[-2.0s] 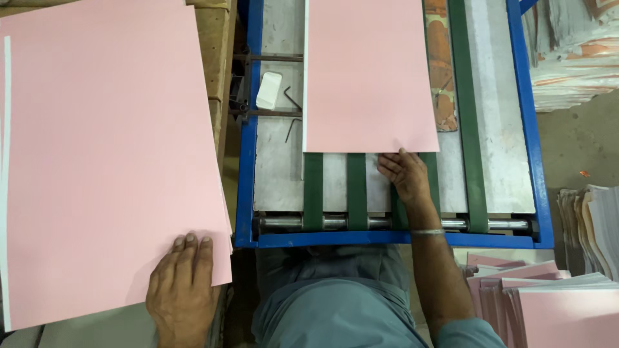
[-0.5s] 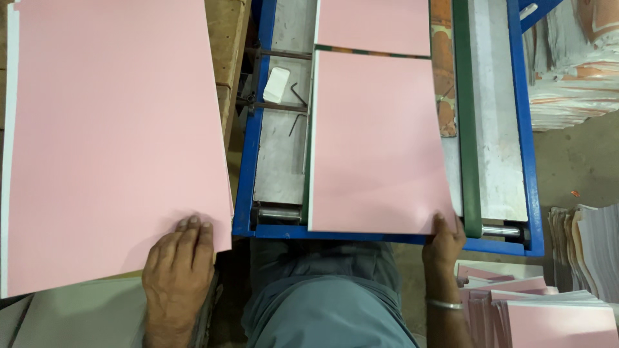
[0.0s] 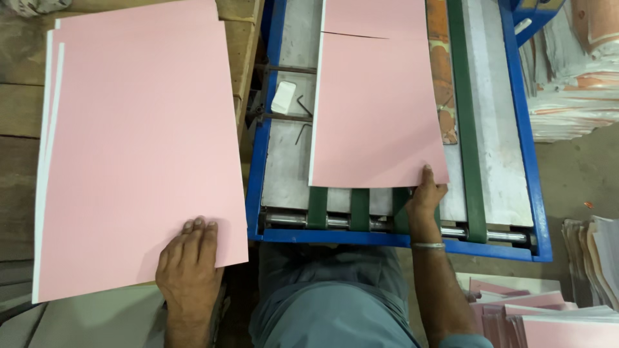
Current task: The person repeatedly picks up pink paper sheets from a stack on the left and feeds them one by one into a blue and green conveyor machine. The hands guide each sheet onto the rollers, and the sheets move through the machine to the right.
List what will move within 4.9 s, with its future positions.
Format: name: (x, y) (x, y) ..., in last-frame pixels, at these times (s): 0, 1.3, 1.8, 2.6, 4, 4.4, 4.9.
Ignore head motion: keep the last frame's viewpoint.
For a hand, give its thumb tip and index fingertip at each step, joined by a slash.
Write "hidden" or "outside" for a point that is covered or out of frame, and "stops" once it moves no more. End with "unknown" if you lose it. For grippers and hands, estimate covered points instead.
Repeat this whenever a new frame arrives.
pink paper sheet: (376, 108) (388, 14) (388, 14) (388, 14) hidden hidden hidden
pink paper sheet: (142, 150) (400, 124) (388, 159) (376, 8) stops
pink paper sheet: hidden (131, 133) (136, 132) (139, 150) (384, 119) (379, 137) (376, 94)
left hand: (216, 241)/(209, 223) (213, 228)/(213, 203) (234, 221)/(218, 205) (228, 236)/(210, 219) (222, 228)/(216, 197) (223, 233)/(214, 203) (227, 245)/(219, 213)
right hand: (429, 165)/(431, 163) (441, 180)/(448, 173) (428, 233)/(429, 226) (403, 217)/(394, 211) (441, 186)/(444, 181) (434, 218)/(436, 210) (417, 166)/(412, 162)

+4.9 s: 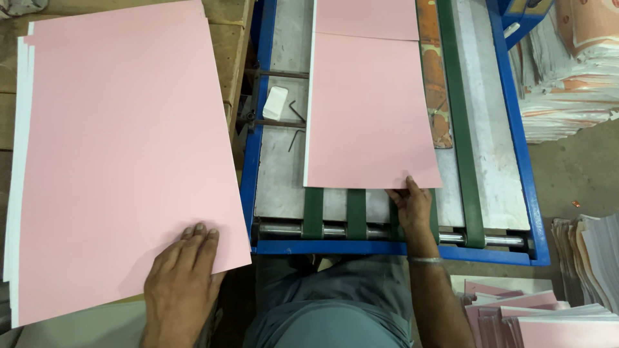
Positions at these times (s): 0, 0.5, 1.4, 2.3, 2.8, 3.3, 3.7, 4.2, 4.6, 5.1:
pink paper sheet: (369, 109) (353, 22) (353, 22) (353, 22) (353, 22) hidden hidden hidden hidden hidden
pink paper sheet: (126, 155) (149, 151) (378, 152) (368, 114) (363, 82) (369, 43) outside stops
pink paper sheet: hidden hidden (112, 142) (114, 154) (135, 152) (118, 142) (123, 133) (300, 32) (355, 91) (367, 55)
pink paper sheet: hidden hidden hidden hidden hidden hidden hidden (130, 131) (135, 132) (143, 133)
left hand: (221, 265)/(212, 231) (236, 254)/(235, 212) (208, 249)/(202, 221) (212, 258)/(205, 228) (224, 241)/(223, 204) (215, 240)/(205, 204) (198, 232)/(190, 197) (267, 227)/(238, 190) (227, 232)/(220, 205) (224, 239)/(219, 214)
right hand: (410, 177)/(405, 173) (344, 240)/(327, 222) (438, 220)/(440, 214) (404, 197)/(395, 194) (327, 238)/(316, 214) (354, 134)/(369, 116) (340, 143)/(341, 133) (388, 162)/(386, 151) (430, 194)/(432, 185) (420, 133)/(428, 127)

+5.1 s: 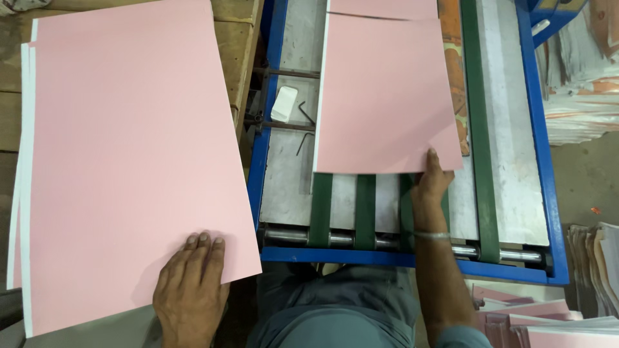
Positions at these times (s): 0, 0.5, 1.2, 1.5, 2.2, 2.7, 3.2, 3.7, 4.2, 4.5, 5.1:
pink paper sheet: (385, 94) (372, 52) (372, 52) (372, 52) (372, 52) (372, 52) hidden hidden hidden hidden hidden
pink paper sheet: (135, 159) (117, 152) (321, 127) (387, 137) (379, 105) (374, 21) stops
pink paper sheet: hidden hidden (116, 163) (113, 154) (120, 161) (177, 158) (359, 125) (382, 175) (381, 142) (380, 120) (383, 20)
pink paper sheet: hidden hidden hidden hidden hidden (37, 176) (37, 176) (117, 154) (123, 173) (120, 175) (227, 175)
left hand: (223, 266)/(217, 241) (184, 282)/(188, 241) (249, 268)/(231, 235) (216, 258)/(216, 238) (216, 263)/(215, 238) (287, 256)/(282, 220) (221, 254)/(213, 226) (211, 260)/(207, 237) (212, 267)/(214, 246) (214, 277)/(213, 247) (325, 282)/(312, 240)
right hand: (431, 149)/(439, 142) (403, 170)/(394, 167) (409, 183)/(411, 174) (443, 203)/(453, 202) (422, 173)/(416, 168) (338, 253)/(315, 230) (434, 193)/(436, 182) (445, 255)/(447, 247) (437, 209)/(441, 206) (424, 201)/(417, 197) (331, 248)/(314, 233)

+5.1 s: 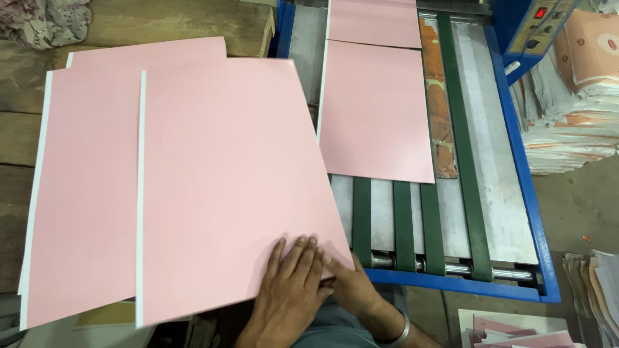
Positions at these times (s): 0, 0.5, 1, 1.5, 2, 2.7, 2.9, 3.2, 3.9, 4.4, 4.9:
pink paper sheet: (237, 184) (386, 156) (381, 196) (377, 160) (365, 57) stops
pink paper sheet: (89, 184) (89, 184) (144, 177) (144, 182) (131, 177) (378, 159) (383, 167) (388, 172) (381, 157) (378, 114) (345, 55)
pink paper sheet: hidden hidden hidden hidden hidden (136, 176) (126, 161) (122, 144) (163, 142) (156, 150) (177, 185)
stack of pink paper sheets: (131, 174) (131, 174) (131, 174) (131, 174) (131, 174) (131, 174) (124, 166) (102, 153) (152, 147) (139, 159) (139, 159)
left hand: (326, 285)/(313, 246) (215, 266)/(215, 236) (219, 275)/(215, 246) (216, 275)/(215, 248) (188, 256)/(185, 222) (228, 222)/(219, 202) (200, 217)/(186, 189) (145, 205)/(102, 193) (255, 218)/(235, 186) (228, 232)/(227, 207) (312, 249)/(305, 222)
right hand: (331, 255)/(315, 242) (443, 218)/(446, 212) (445, 277)/(446, 269) (424, 223)/(427, 218) (373, 227)/(361, 216) (444, 218)/(449, 209) (452, 231)/(460, 221) (450, 240)/(457, 230) (432, 226)/(437, 221) (418, 177)/(417, 174) (341, 240)/(323, 228)

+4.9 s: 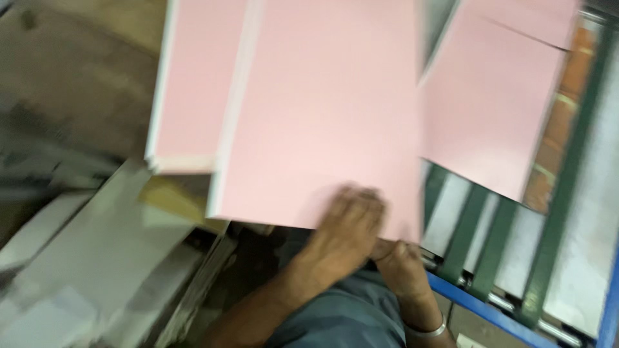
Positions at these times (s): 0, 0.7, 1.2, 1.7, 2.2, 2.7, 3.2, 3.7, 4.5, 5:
pink paper sheet: (324, 106) (436, 180) (493, 163) (534, 133) (529, 96) (529, 96) (529, 96) (529, 96) (529, 96) hidden
pink paper sheet: (198, 72) (198, 72) (198, 72) (310, 29) (272, 52) (264, 58) (396, 97) (487, 167) (511, 125) (608, 31)
pink paper sheet: hidden hidden hidden hidden hidden hidden (282, 48) (282, 48) (301, 46) (338, 60)
stack of pink paper sheets: (242, 77) (282, 74) (249, 55) (259, 47) (264, 46) stops
left hand: (375, 229)/(382, 201) (194, 151)/(172, 138) (156, 134)/(137, 129) (305, 171)/(298, 127) (297, 146)/(296, 134) (307, 146)/(304, 135) (381, 210)/(385, 174) (313, 160)/(310, 126) (300, 162)/(303, 143) (319, 159)/(332, 140)
right hand: (402, 235)/(387, 214) (495, 275)/(504, 264) (488, 290)/(497, 284) (512, 237)/(519, 244) (498, 218)/(487, 212) (439, 197)/(431, 187) (453, 187)/(460, 171) (501, 259)/(509, 258) (501, 213)/(492, 207) (413, 223)/(402, 204)

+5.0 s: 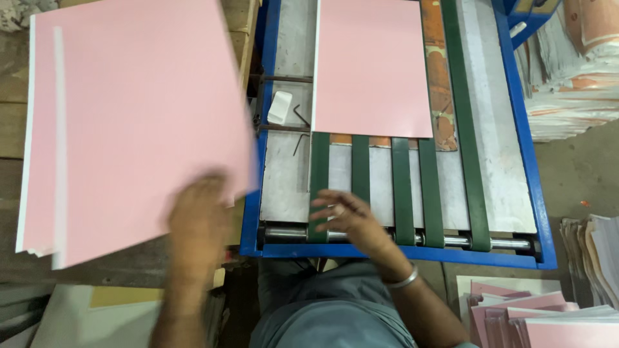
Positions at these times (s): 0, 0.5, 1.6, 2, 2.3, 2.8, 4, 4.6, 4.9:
pink paper sheet: (153, 121) (348, 98) (369, 104) (366, 5) (366, 5) (366, 5) (366, 5) (366, 5) hidden
pink paper sheet: hidden (117, 116) (119, 125) (111, 118) (191, 118) (358, 106) (371, 102) (371, 61) (371, 61)
pink paper sheet: hidden hidden hidden hidden (51, 131) (51, 131) (120, 121) (119, 121) (159, 119)
left hand: (223, 199)/(224, 176) (231, 195)/(209, 162) (207, 202)/(206, 185) (195, 213)/(202, 183) (294, 212)/(292, 179) (211, 187)/(199, 160) (203, 196)/(200, 184) (182, 216)/(184, 185) (221, 209)/(222, 176)
right hand: (337, 208)/(324, 195) (411, 166)/(418, 158) (415, 167)/(415, 164) (395, 182)/(386, 179) (330, 216)/(312, 202) (419, 169)/(430, 165) (417, 169)/(414, 165) (379, 191)/(372, 182) (327, 219)/(313, 200)

